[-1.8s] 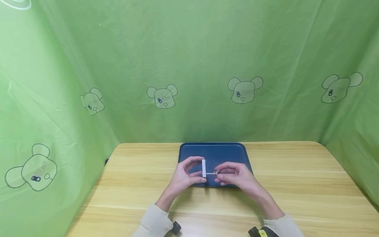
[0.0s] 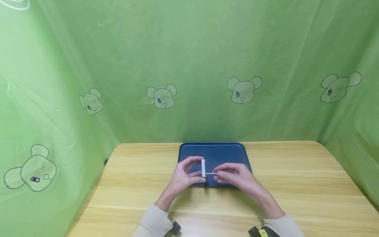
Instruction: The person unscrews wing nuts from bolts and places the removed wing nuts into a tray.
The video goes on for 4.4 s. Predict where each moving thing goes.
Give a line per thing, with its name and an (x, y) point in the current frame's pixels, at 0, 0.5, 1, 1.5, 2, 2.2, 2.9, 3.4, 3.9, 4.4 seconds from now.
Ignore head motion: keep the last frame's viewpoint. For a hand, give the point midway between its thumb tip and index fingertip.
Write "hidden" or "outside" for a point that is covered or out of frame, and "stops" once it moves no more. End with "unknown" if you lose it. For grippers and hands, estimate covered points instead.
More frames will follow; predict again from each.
square metal plate with bolt: (204, 169) (204, 169) (204, 169) (203, 168) (203, 170) (206, 173) (213, 193) (216, 200) (214, 201) (212, 202)
small metal wing nut: (217, 173) (217, 173) (217, 173) (219, 172) (221, 170) (224, 168) (226, 165) (226, 164) (222, 163) (217, 165)
left hand: (213, 168) (213, 168) (213, 168) (213, 168) (214, 168) (215, 171) (220, 191) (223, 198) (221, 198) (219, 199)
right hand: (225, 171) (226, 172) (225, 171) (226, 172) (229, 168) (231, 167) (234, 165) (234, 163) (230, 163) (226, 164)

